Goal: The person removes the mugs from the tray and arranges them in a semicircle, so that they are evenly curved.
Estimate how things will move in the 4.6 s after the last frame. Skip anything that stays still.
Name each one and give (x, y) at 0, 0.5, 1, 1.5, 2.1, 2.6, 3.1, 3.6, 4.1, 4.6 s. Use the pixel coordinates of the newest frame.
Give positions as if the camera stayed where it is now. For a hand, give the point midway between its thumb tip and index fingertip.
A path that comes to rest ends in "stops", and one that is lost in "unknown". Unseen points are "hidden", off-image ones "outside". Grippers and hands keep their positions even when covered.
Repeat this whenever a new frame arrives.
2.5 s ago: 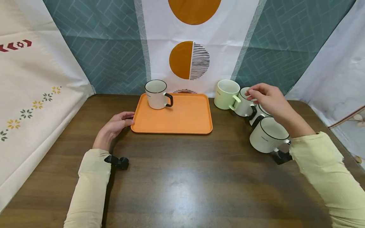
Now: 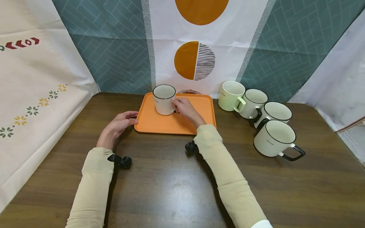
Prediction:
white mug with black rim and handle: (165, 100) (170, 107) (178, 108) (193, 105) (212, 119) (232, 132) (243, 142) (249, 146) (253, 148) (254, 149)
right hand: (171, 104) (178, 111) (187, 111) (206, 110) (229, 126) (249, 141) (262, 153) (269, 158) (272, 161) (271, 160)

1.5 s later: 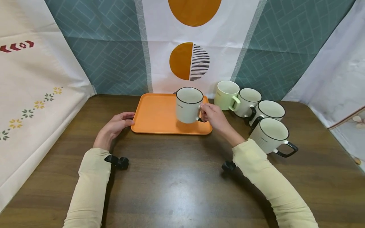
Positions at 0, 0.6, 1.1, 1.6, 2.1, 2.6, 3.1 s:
white mug with black rim and handle: (189, 105) (208, 118) (227, 131) (238, 140) (244, 144) (248, 145) (249, 146)
right hand: (201, 110) (224, 125) (243, 139) (256, 150) (262, 155) (266, 158) (265, 157)

